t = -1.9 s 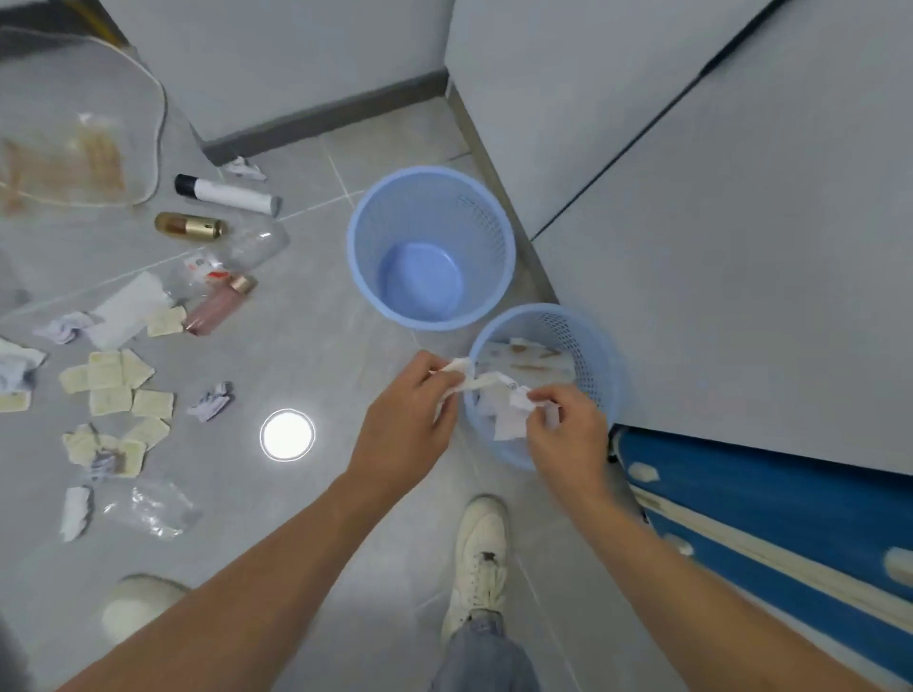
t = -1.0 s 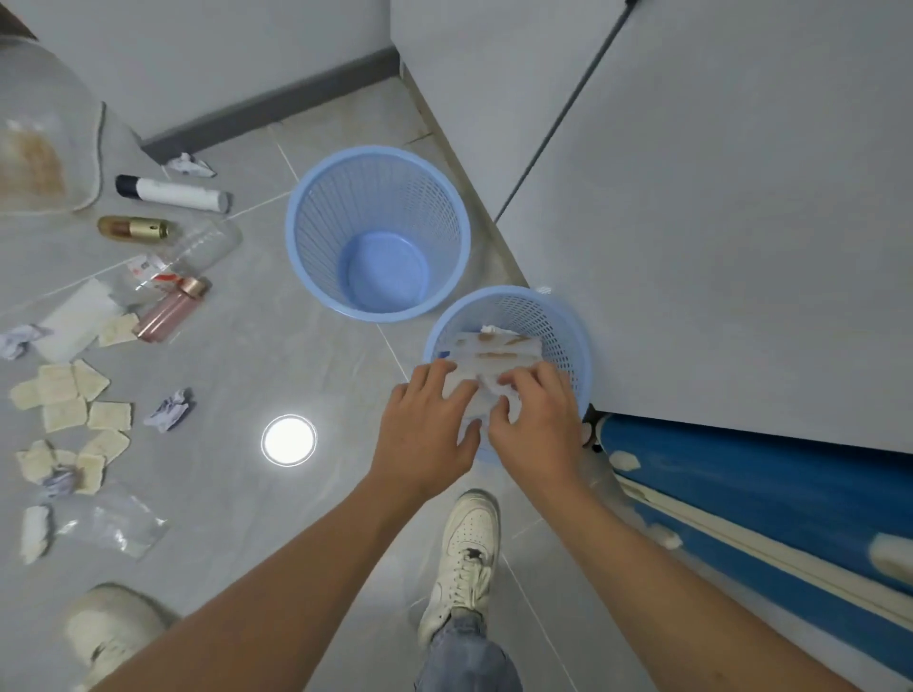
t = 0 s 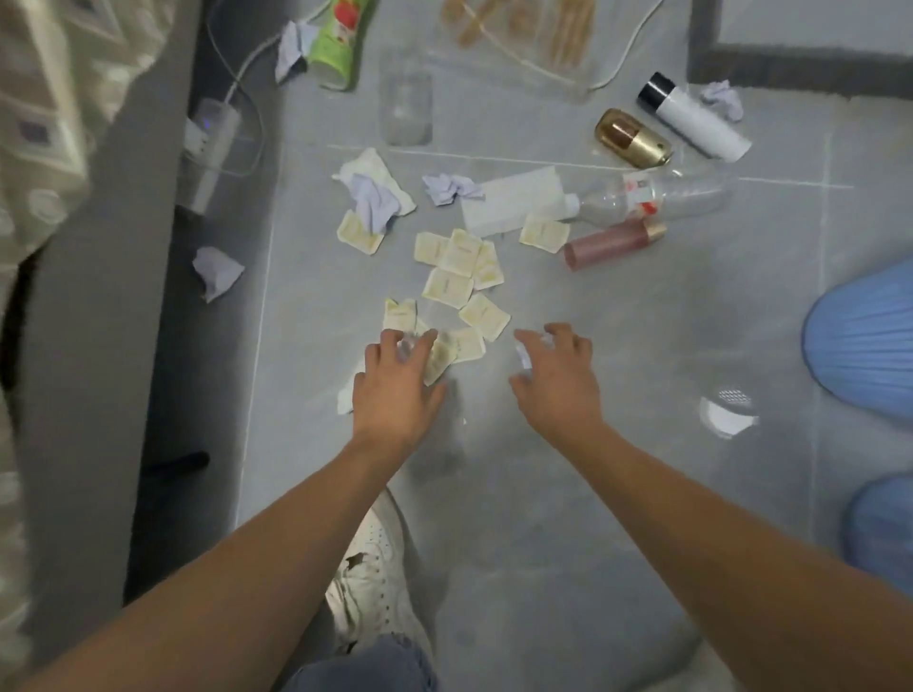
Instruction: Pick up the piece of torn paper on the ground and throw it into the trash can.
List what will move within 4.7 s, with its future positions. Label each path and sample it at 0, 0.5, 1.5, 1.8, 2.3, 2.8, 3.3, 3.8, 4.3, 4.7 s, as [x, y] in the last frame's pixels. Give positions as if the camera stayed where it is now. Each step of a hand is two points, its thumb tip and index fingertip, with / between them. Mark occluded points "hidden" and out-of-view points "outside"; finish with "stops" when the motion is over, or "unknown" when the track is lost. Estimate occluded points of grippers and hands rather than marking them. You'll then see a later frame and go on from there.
crumpled lavender paper: [528, 351] [563, 370] outside outside hidden hidden hidden hidden hidden hidden
small crumpled lavender paper: [407, 347] [449, 348] hidden hidden hidden hidden hidden hidden hidden hidden
cream paper square: [485, 315] [485, 315] [485, 315] [485, 315] [485, 315] [479, 307] [608, 367] outside hidden hidden
cream paper square: [464, 344] [464, 344] [464, 344] [464, 344] [464, 344] [477, 345] [548, 349] outside hidden hidden
left hand: [443, 378]/[431, 334] [462, 373]/[468, 349] outside outside [480, 398]/[476, 355] [472, 361]/[469, 329] [526, 361]/[533, 349] outside outside [645, 424]/[633, 391]
right hand: [521, 377]/[520, 338] [557, 379]/[564, 361] outside outside [592, 388]/[588, 358] [508, 346]/[475, 317] [612, 376]/[611, 364] outside outside [743, 412]/[750, 389]

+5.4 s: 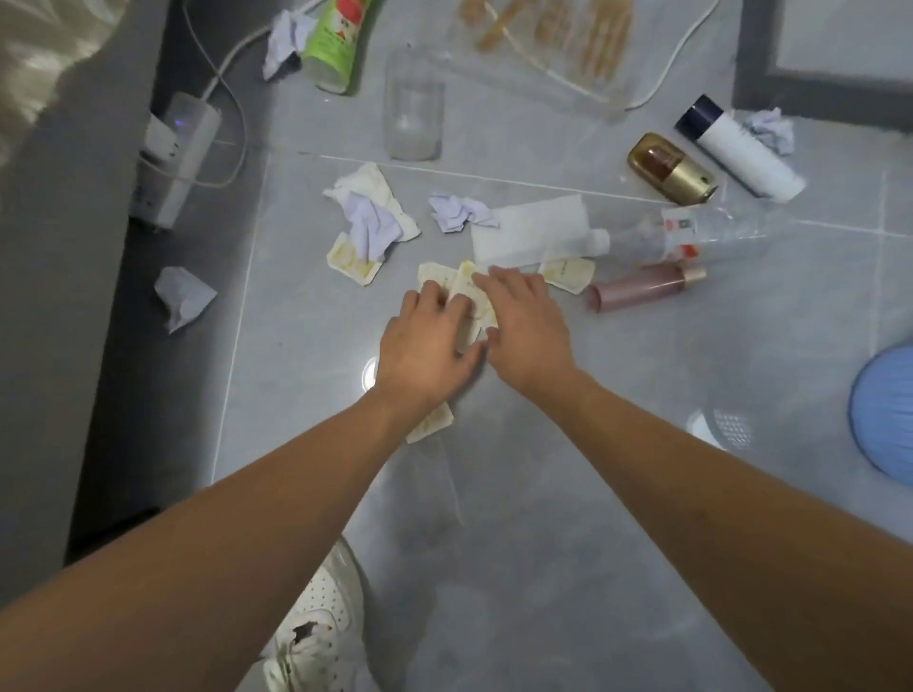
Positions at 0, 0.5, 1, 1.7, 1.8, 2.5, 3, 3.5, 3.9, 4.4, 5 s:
cream paper square: [467, 355] [481, 376] outside hidden hidden hidden hidden hidden hidden hidden hidden
cream paper square: [471, 285] [552, 377] outside hidden hidden hidden hidden hidden hidden hidden hidden
cream paper square: [434, 275] [434, 275] [434, 275] [434, 275] [434, 275] [448, 297] [480, 347] outside outside hidden hidden
cream paper square: [482, 320] [482, 320] [482, 320] [482, 320] [482, 320] [477, 341] [535, 389] outside outside hidden hidden
flat white tissue: [531, 231] [531, 231] [531, 231] [531, 231] [531, 231] [531, 231] [535, 323] [560, 378] stops
left hand: [483, 338]/[464, 313] [463, 395]/[483, 365] outside outside outside [427, 324]/[453, 277] [470, 353]/[478, 339] outside outside outside [419, 442]/[417, 407]
right hand: [493, 336]/[481, 281] [555, 386]/[554, 352] outside outside outside [477, 357]/[476, 318] [560, 408]/[547, 394] outside outside outside [569, 426]/[579, 377]

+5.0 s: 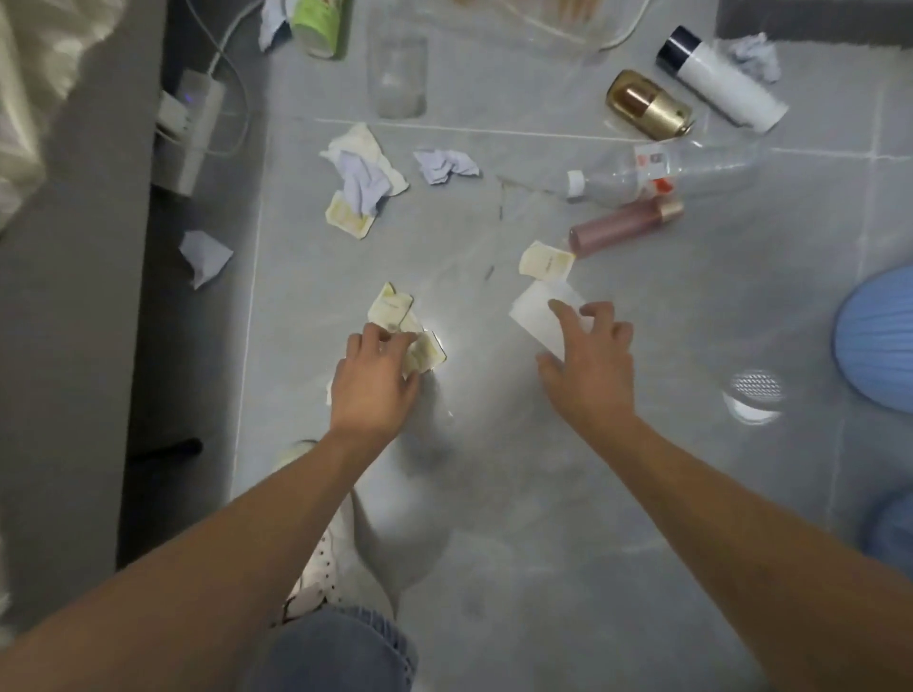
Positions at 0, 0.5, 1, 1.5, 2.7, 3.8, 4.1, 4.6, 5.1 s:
flat white tissue: [545, 314] [531, 339] [800, 404] outside outside hidden hidden outside outside
cream paper square: [424, 352] [454, 358] [800, 411] outside hidden hidden hidden hidden hidden
overlapping cream paper scraps: [392, 308] [392, 308] [392, 308] [392, 308] [392, 308] [386, 310] [401, 328] [741, 433] outside
white paper strip: [349, 379] [349, 379] [349, 379] [349, 379] [349, 379] [353, 370] [367, 366] [613, 406] hidden
left hand: [412, 375]/[410, 345] [448, 368]/[441, 353] [766, 420]/[772, 406] outside outside [352, 394]/[353, 357] [363, 370]/[363, 359] [620, 422]/[638, 398] outside
right hand: [549, 359]/[558, 313] [562, 364]/[556, 351] [886, 486]/[896, 461] outside outside [396, 347]/[387, 294] [416, 338]/[403, 320] [731, 453]/[732, 419] outside

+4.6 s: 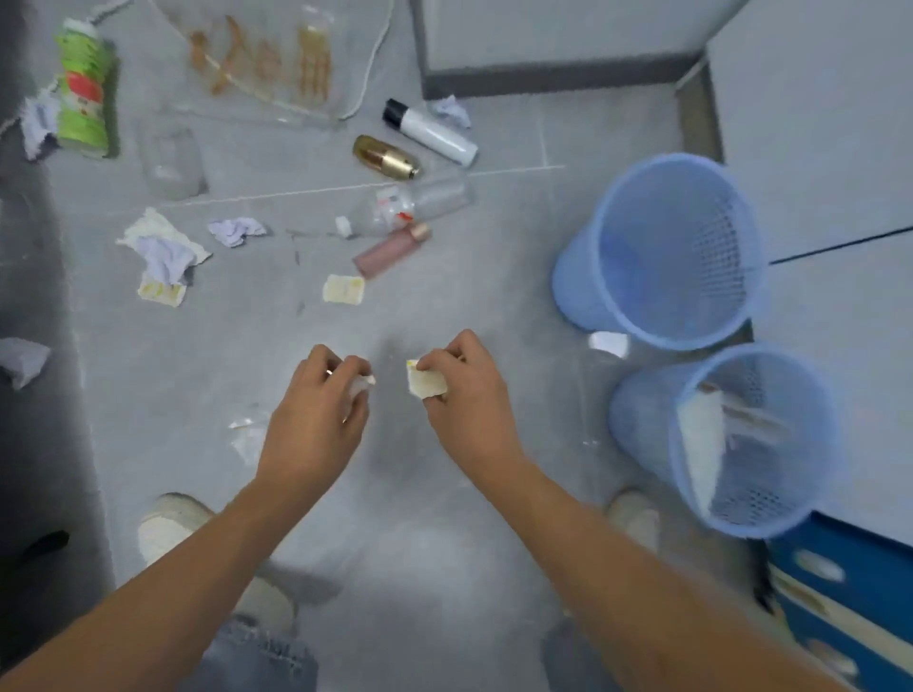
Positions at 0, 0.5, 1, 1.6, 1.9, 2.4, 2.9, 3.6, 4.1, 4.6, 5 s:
overlapping cream paper scraps: [425, 378] [834, 433] [839, 439] hidden hidden hidden hidden hidden hidden hidden hidden
cream paper square: [342, 290] [342, 290] [342, 290] [342, 290] [342, 290] [330, 309] [374, 325] [810, 491] hidden hidden hidden
crumpled lavender paper: [164, 258] [164, 258] [164, 258] [164, 258] [164, 258] [157, 262] [241, 267] [730, 400] [713, 380] stops
left hand: [360, 394]/[366, 376] [781, 458]/[783, 418] [683, 468]/[672, 424] [208, 413]/[207, 385] [180, 321]/[174, 294] [167, 281]/[172, 265] [247, 280]/[262, 253] [761, 438]/[793, 416] [748, 432]/[754, 393] [291, 354]/[300, 329] [140, 388]/[148, 372]
right hand: [435, 392]/[426, 371] [805, 438]/[820, 412] [742, 460]/[745, 429] [328, 352]/[319, 330] [312, 321]/[298, 292] [333, 316]/[330, 311] [370, 332]/[366, 324] [804, 491]/[819, 486] [782, 453]/[791, 449] [421, 325]/[411, 319] [238, 308]/[230, 296]

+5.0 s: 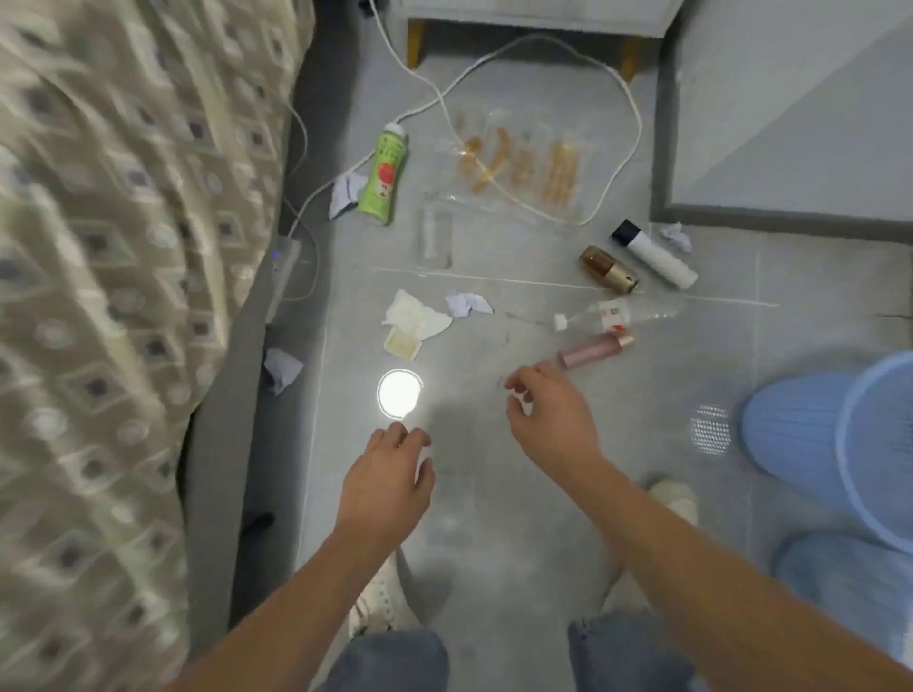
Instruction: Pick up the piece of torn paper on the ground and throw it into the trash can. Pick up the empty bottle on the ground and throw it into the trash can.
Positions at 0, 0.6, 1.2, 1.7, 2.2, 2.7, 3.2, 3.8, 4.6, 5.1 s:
twisted lavender paper: [468, 304] [468, 304] [461, 311] [422, 320] [516, 338] outside outside hidden hidden hidden
wrinkled white tissue: [415, 315] [415, 315] [415, 315] [408, 299] [506, 320] outside outside [906, 646] outside outside
small clear plastic bag: [435, 486] [435, 486] [424, 378] [420, 337] [466, 349] hidden hidden hidden hidden hidden
left hand: [429, 453]/[429, 437] [466, 528]/[453, 478] [418, 406]/[413, 397] [411, 363]/[409, 352] [445, 367]/[449, 356] [886, 509]/outside outside [861, 651]/outside outside/[901, 547] [482, 371]/[483, 342]
right hand: [515, 404]/[509, 392] [475, 335]/[463, 303] [470, 319]/[471, 311] [430, 321]/[423, 320] [502, 347]/[511, 340] outside outside [888, 669]/[903, 624] outside [587, 383]/[585, 365]

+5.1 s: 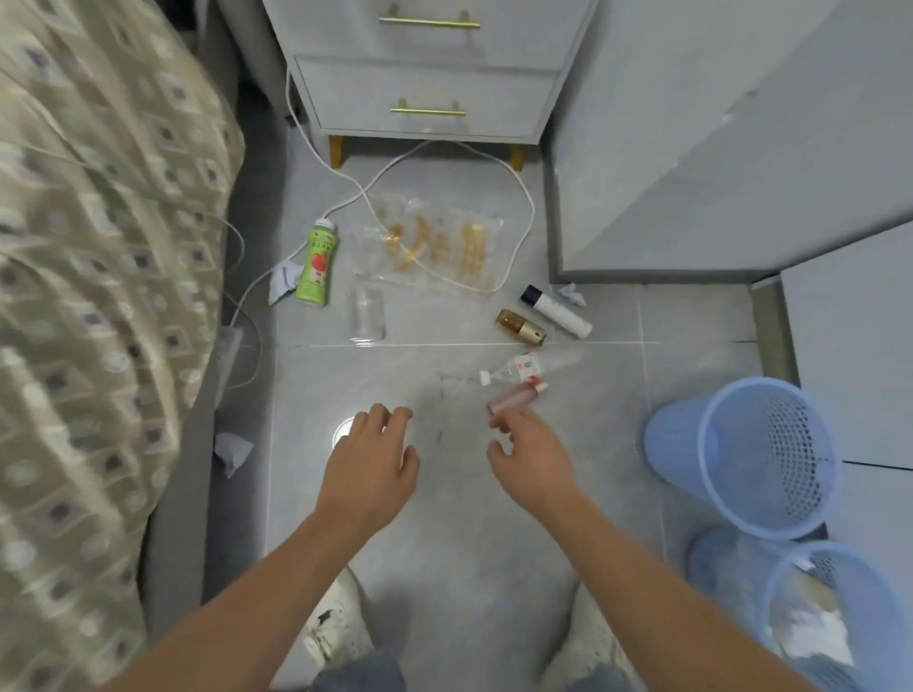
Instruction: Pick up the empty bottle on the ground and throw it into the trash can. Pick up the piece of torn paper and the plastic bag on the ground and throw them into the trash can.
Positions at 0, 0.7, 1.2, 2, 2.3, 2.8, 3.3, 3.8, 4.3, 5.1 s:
clear plastic water bottle: [525, 367] [534, 361] [604, 369] [724, 457] hidden hidden hidden hidden [754, 444] [754, 444]
pink bottle: [515, 397] [513, 402] [654, 410] [729, 482] hidden hidden hidden hidden [742, 424] hidden
gold bottle: [521, 328] [521, 328] [521, 328] [521, 328] [521, 328] [529, 324] [537, 332] [739, 400] hidden hidden
white bottle with black cap: [556, 311] [556, 311] [556, 311] [556, 311] [556, 311] [538, 301] [559, 299] [781, 431] [724, 484] hidden
left hand: [408, 448]/[407, 421] [491, 381]/[493, 362] [625, 380]/[625, 359] [745, 465]/[743, 440] [710, 382]/[701, 374] [535, 335]/[528, 318] [541, 339]/[534, 328] [777, 424]/[770, 395] [724, 460]/[733, 449] [584, 328]/[591, 315]
right hand: [494, 444]/[492, 428] [531, 381]/[538, 382] [660, 406]/[675, 411] [741, 489]/[748, 486] [759, 412]/[761, 405] [548, 310]/[541, 295] [567, 316]/[569, 287] [810, 437]/[843, 424] [750, 493]/[760, 485] [621, 350]/[624, 342]

